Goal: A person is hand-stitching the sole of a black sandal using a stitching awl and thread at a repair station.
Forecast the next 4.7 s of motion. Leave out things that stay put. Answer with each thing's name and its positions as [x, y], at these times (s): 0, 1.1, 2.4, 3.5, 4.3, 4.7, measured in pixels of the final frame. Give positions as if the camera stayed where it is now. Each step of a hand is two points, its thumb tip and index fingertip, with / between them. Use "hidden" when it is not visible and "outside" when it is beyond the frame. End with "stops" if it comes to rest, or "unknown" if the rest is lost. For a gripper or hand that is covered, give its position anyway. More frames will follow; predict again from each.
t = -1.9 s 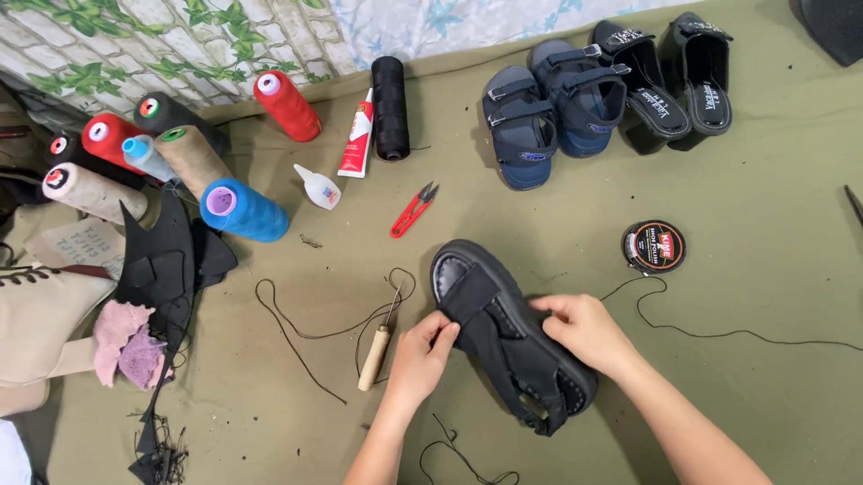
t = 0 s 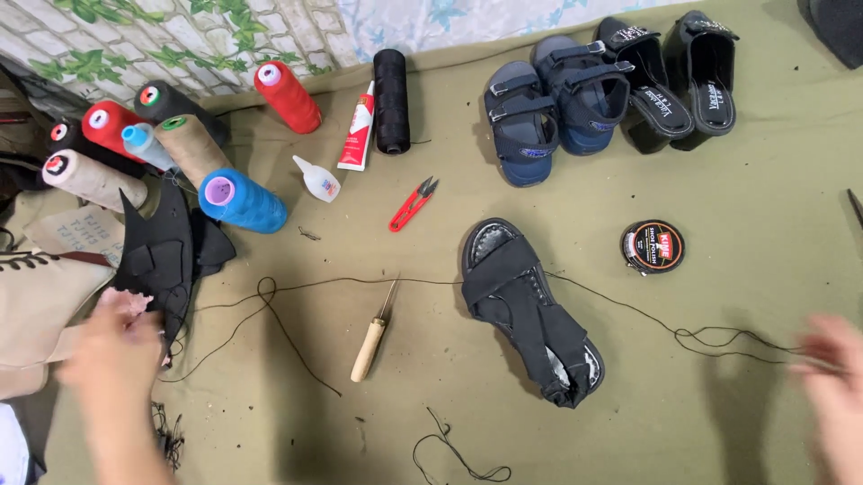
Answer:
black strap sandal: [530, 313] [530, 313] [530, 313] [458, 371] [470, 364] [465, 363]
wooden-handled stitching awl: [374, 335] [371, 411] [355, 362] [361, 391] [447, 356] [446, 351]
long black stitching thread: [593, 296] [576, 328] stops
left hand: [148, 320]/[120, 300] [381, 427]/[371, 404] [357, 376]/[371, 381] [380, 404]/[368, 399] [444, 369]/[435, 347] [441, 362]/[432, 342]
right hand: [801, 374]/[811, 325] [497, 316]/[493, 299] [501, 390]/[502, 345] [489, 415]/[470, 380] [497, 408]/[491, 363] [496, 412]/[493, 363]

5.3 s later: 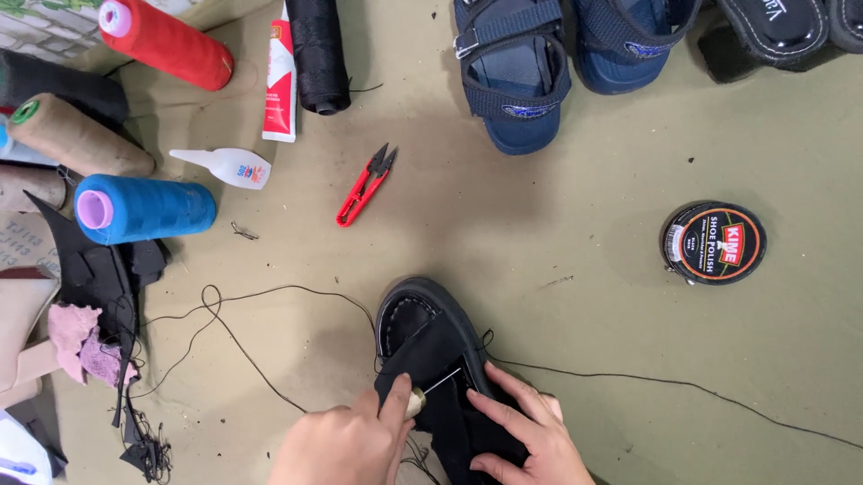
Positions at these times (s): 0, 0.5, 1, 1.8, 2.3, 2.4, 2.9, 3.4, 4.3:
left hand: [408, 424]/[399, 376] [411, 419]/[402, 375] [413, 419]/[404, 376] [419, 411]/[411, 374] [419, 409]/[415, 371] [416, 411]/[414, 371] [420, 410]/[415, 369] [422, 407]/[418, 367] [390, 421]/[401, 378]

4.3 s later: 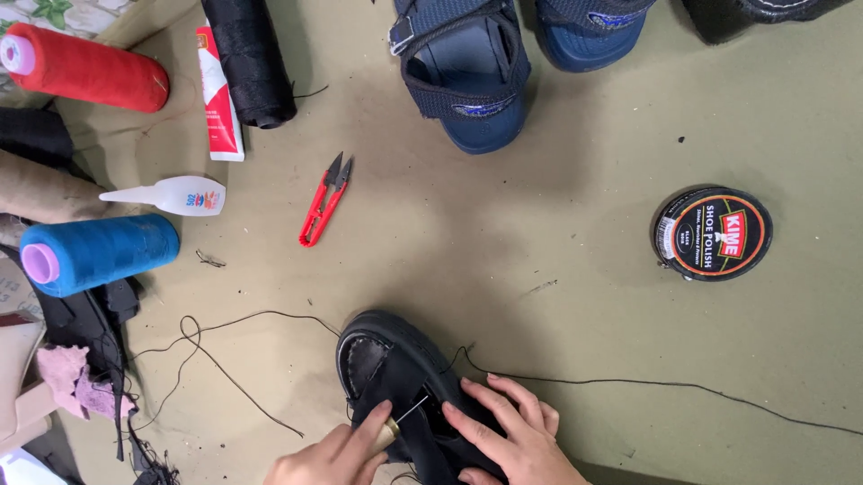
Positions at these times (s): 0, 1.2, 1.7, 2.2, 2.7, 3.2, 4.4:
black strap sandal: [421, 400] [414, 406] [410, 413] stops
wooden-handled stitching awl: [388, 430] [386, 437] [379, 439] [369, 448] [378, 443] [381, 437] [386, 430]
left hand: [377, 445]/[383, 402] [382, 473]/[379, 411] [364, 436]/[375, 408] [373, 465]/[382, 403] [384, 458]/[382, 401] [388, 454]/[383, 402] [396, 448]/[385, 404]

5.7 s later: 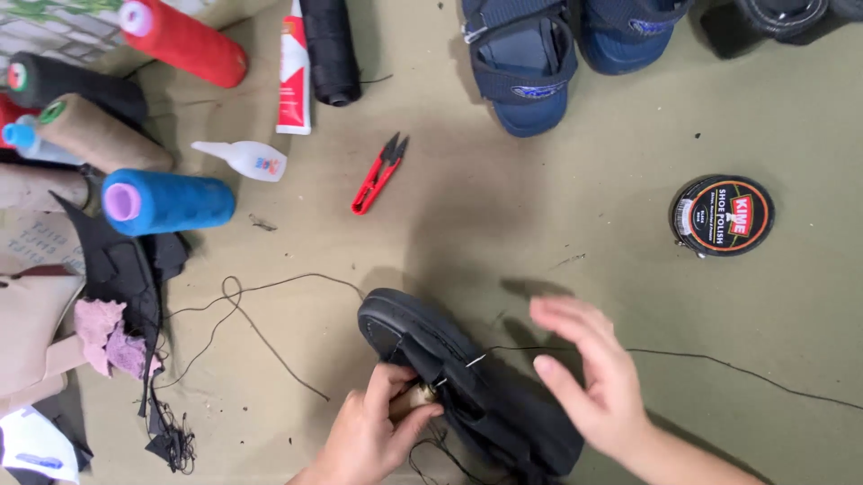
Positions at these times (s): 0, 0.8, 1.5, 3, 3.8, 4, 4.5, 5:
black strap sandal: [468, 385] [468, 383] [451, 407] [437, 415] [429, 389] [440, 385] stops
wooden-handled stitching awl: [422, 393] [420, 384] [408, 404] [396, 419] [417, 403] [420, 399] [425, 393] [420, 402]
long black stitching thread: [560, 349] [571, 326] [555, 325] [582, 288] [614, 297] stops
left hand: [435, 411]/[410, 382] [435, 396]/[406, 368] [405, 410]/[397, 396] [399, 426]/[387, 416] [421, 414]/[409, 402] [419, 416]/[415, 387] [418, 411]/[422, 400] [425, 420]/[407, 404]
right hand: [541, 361]/[534, 317] [622, 351]/[614, 352] [578, 334]/[556, 332] [477, 409]/[479, 387] [476, 406]/[459, 380] [454, 408]/[458, 376] [444, 402]/[457, 369] [444, 393]/[458, 358]

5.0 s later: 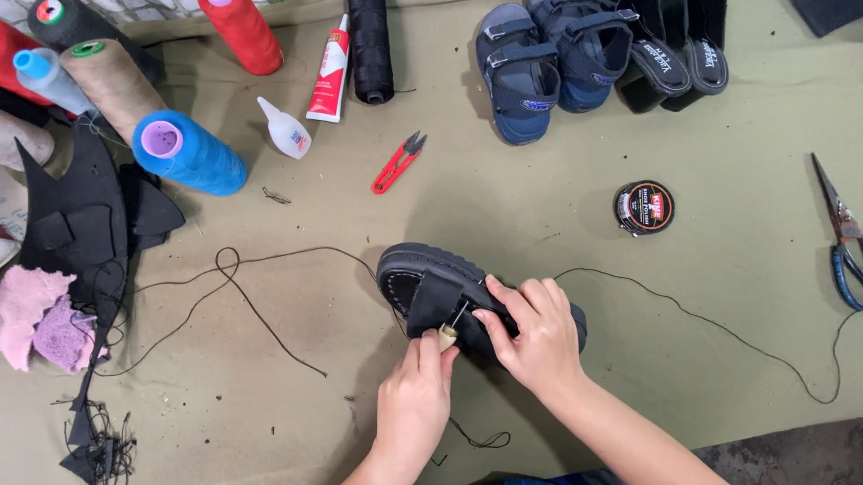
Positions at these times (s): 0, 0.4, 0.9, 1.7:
black strap sandal: [472, 302] [474, 306] [476, 312] [479, 323]
wooden-handled stitching awl: [446, 335] [443, 345] [442, 359] [439, 374]
left hand: [451, 350]/[434, 339] [449, 360]/[433, 348] [444, 375]/[438, 369] [432, 373]/[453, 383]
right hand: [480, 309]/[491, 279] [481, 312]/[490, 283] [484, 319]/[491, 290] [481, 324]/[484, 297]

